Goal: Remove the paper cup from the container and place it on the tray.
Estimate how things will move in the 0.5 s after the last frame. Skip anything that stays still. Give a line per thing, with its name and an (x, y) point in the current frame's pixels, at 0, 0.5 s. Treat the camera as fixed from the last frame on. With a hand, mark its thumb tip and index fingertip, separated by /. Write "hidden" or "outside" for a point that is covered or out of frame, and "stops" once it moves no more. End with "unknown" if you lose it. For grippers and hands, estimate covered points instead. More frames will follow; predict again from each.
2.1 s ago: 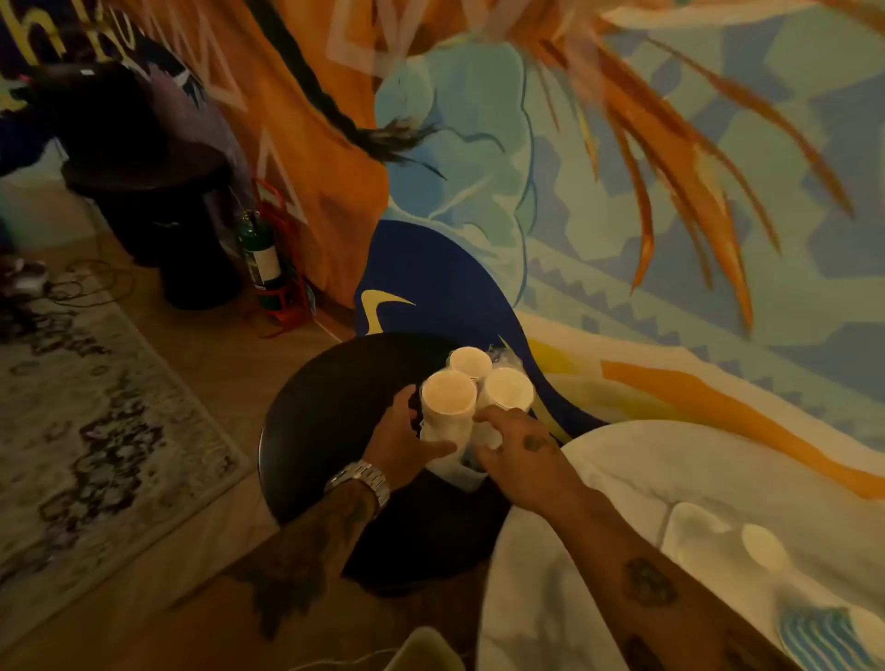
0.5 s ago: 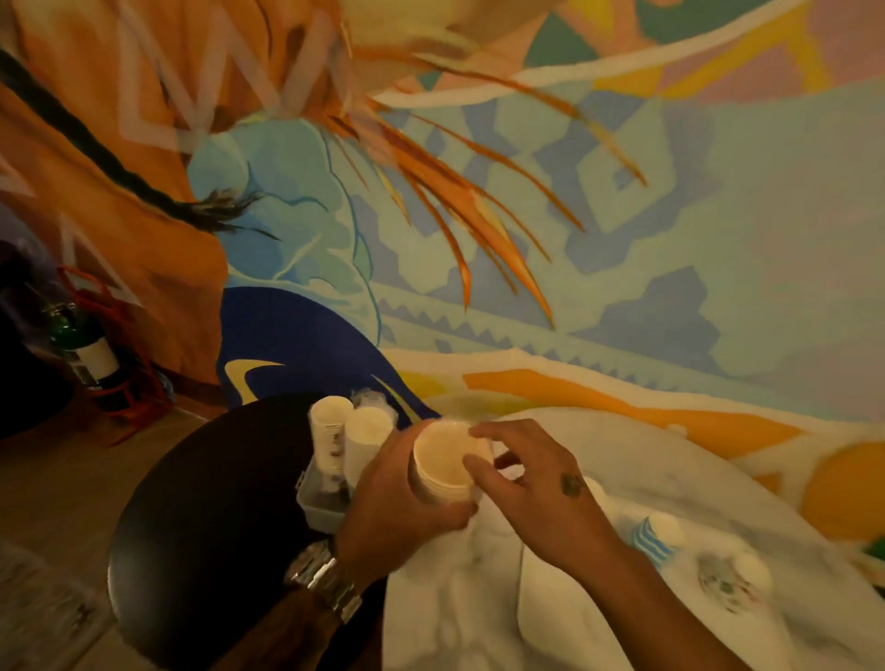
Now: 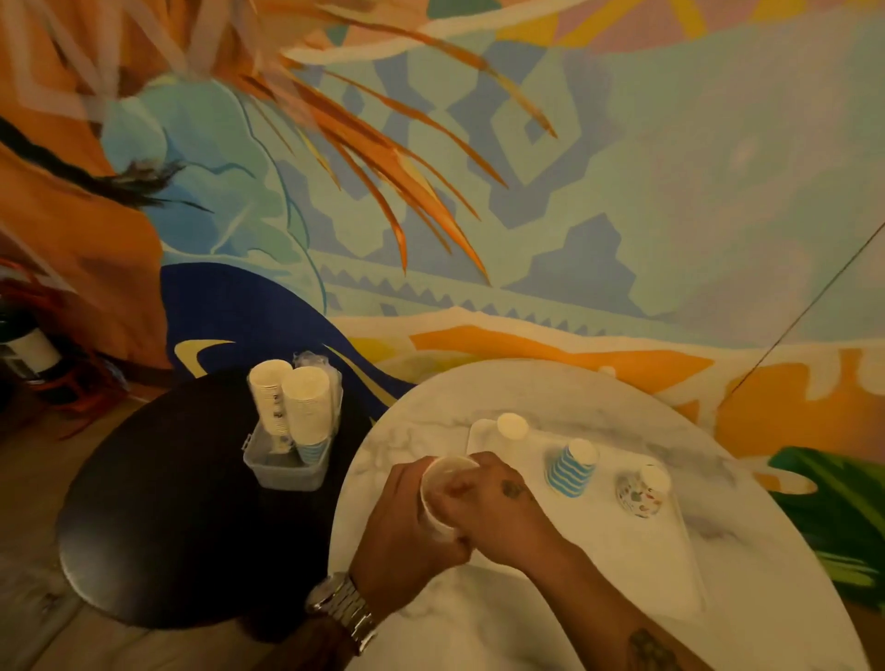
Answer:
left hand: (481, 512)/(467, 464) (476, 541)/(441, 465)
right hand: (431, 492)/(433, 492) (454, 477)/(451, 479)

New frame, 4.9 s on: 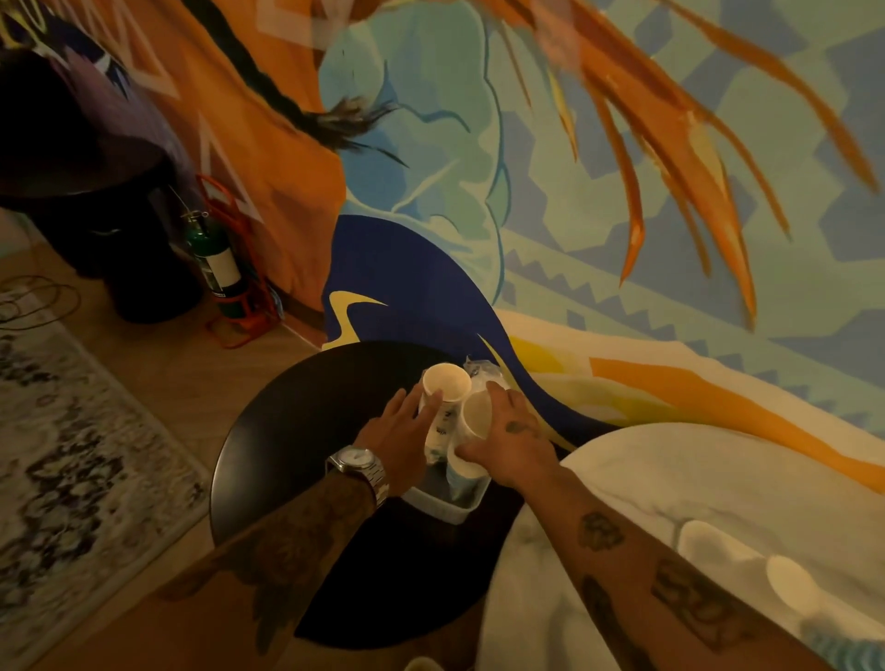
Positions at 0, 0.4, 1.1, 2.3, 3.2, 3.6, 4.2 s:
tall stack of blue striped paper cups: (472, 440) (473, 436) (724, 648) outside hidden hidden hidden
left hand: (423, 461)/(438, 386) (436, 454)/(445, 381) outside/(705, 614) outside (557, 605)/(529, 550) (413, 478)/(399, 445) (398, 468)/(397, 463)
right hand: (454, 445)/(491, 378) (462, 426)/(491, 364) outside/(776, 563) outside outside/(666, 597) (476, 467)/(497, 416) (419, 418)/(444, 356)

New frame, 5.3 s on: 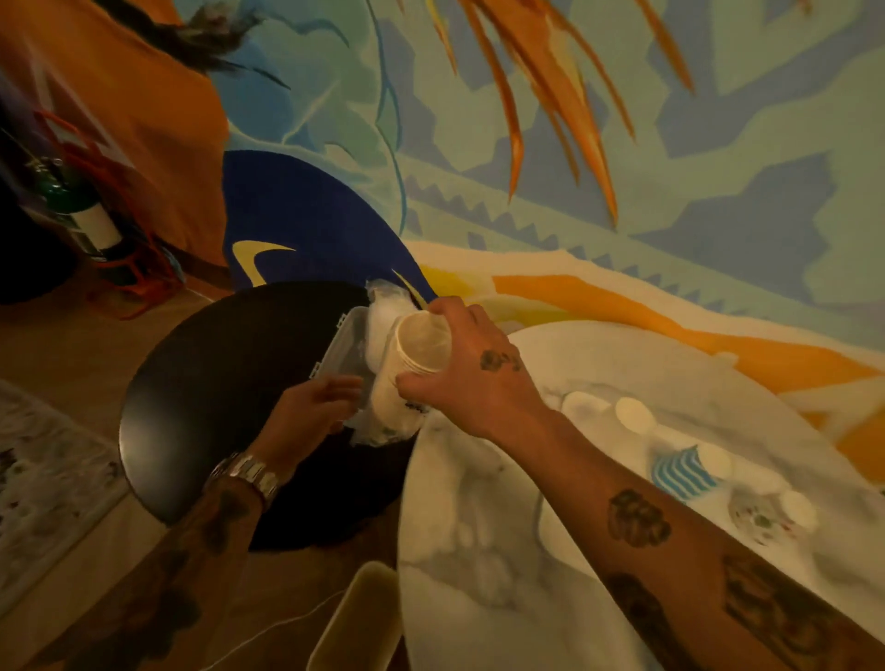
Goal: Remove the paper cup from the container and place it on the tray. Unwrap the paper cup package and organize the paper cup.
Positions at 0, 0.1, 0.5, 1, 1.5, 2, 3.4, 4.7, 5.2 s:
stack of paper cups with dark logo print: (407, 374) (434, 409) (585, 548) (628, 602) (626, 614) (656, 639) stops
bagged stack of translucent plastic cups: (383, 325) (383, 325) (383, 325) (383, 325) (383, 325) (383, 325) (379, 335) (428, 428) (479, 532)
left hand: (353, 405)/(362, 384) (388, 446)/(404, 415) (533, 609)/(534, 528) outside/(629, 583) outside/(626, 578) (470, 489)/(456, 422) (328, 392)/(314, 379) unknown
right hand: (398, 380)/(424, 310) (427, 415)/(455, 337) (585, 576)/(624, 478) (634, 653)/(672, 562) outside/(661, 546) (522, 442)/(541, 382) (379, 320)/(387, 299) (441, 414)/(439, 393) (496, 565)/(494, 552)

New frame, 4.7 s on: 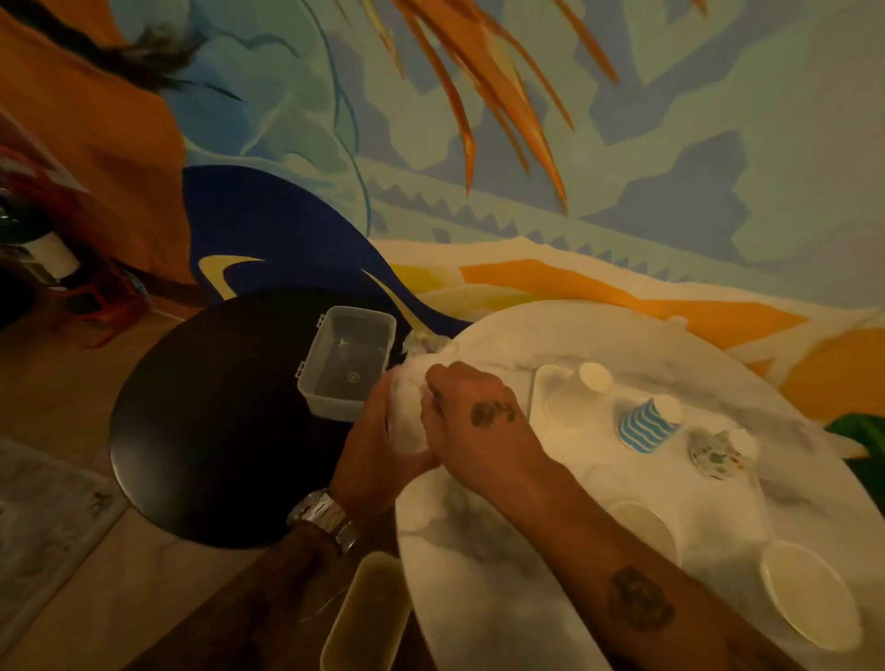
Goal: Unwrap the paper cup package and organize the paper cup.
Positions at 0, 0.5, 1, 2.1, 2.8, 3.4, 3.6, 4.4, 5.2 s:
bagged stack of translucent plastic cups: (412, 401) (469, 491) (478, 493) (511, 504) stops
right hand: (421, 384)/(418, 368) (483, 509)/(480, 501) (489, 525)/(496, 468) outside outside outside outside outside outside

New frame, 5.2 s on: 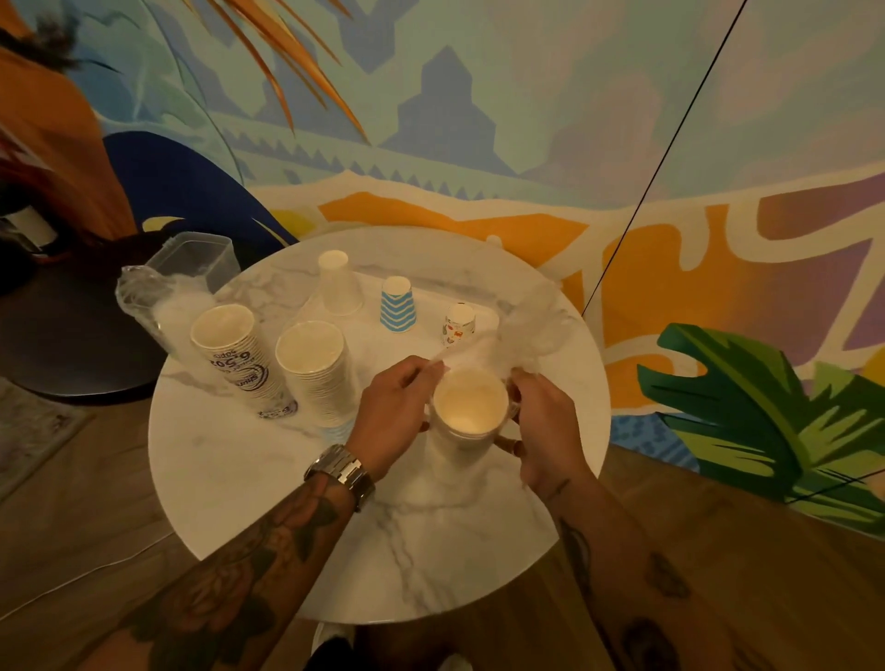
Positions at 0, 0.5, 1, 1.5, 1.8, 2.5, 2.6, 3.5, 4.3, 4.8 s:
stack of plain white paper cups: (465, 422) (462, 423) (460, 425) (456, 400) (464, 368) (472, 353) (470, 354) (457, 341) (464, 355) (454, 339)
clear plastic cup wrapper: (509, 353) (480, 361) (488, 374) (491, 391) (497, 378) (508, 361) (509, 363) (506, 364) (526, 388) (551, 396)
left hand: (438, 363)/(448, 377) (432, 372)/(438, 388) (428, 398)/(413, 362) (483, 407)/(440, 352) (468, 349)/(434, 311) (464, 311)/(438, 290) (468, 316)/(440, 292) (464, 320)/(432, 296) (502, 386)/(459, 328) (500, 389)/(439, 311)
right hand: (514, 371)/(504, 387) (502, 392)/(503, 408) (504, 413)/(487, 428) (470, 491)/(480, 434) (520, 445)/(507, 444) (536, 436)/(545, 447) (535, 435)/(535, 440) (527, 423)/(522, 415) (521, 439)/(512, 422) (585, 433)/(583, 435)

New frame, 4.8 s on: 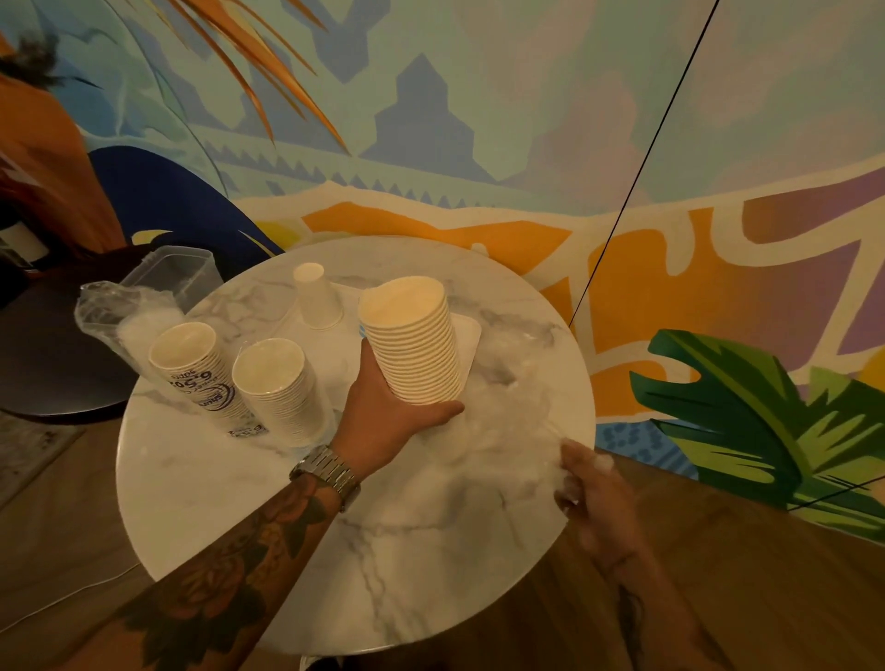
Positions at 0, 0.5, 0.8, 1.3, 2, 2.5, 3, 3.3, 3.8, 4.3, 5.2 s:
stack of plain white paper cups: (413, 357) (416, 413) stops
tall stack of blue striped paper cups: (282, 393) (282, 393) (282, 393) (282, 393) (282, 393) (282, 393) (281, 390) (245, 415) (244, 376) (288, 388) (286, 388)
clear plastic cup wrapper: (523, 412) (549, 409) (534, 386) (510, 404) (491, 394) stops
left hand: (463, 409)/(402, 326) (448, 470)/(398, 392) (445, 477)/(395, 397) (432, 477)/(389, 408) (403, 502)/(367, 441) (257, 472)/(238, 436) (264, 421)/(236, 356) (256, 421)/(229, 338) (203, 322)/(204, 264) (177, 280)/(203, 268) (149, 162)/(179, 134)
right hand: (561, 450)/(558, 452) (573, 440)/(569, 439) (547, 414)/(554, 404) (491, 442)/(527, 429) (442, 547)/(450, 547) (278, 508)/(328, 446) (255, 432)/(308, 379) (219, 452)/(270, 399) (231, 476)/(270, 417) (242, 479)/(280, 414) (238, 478)/(286, 418)

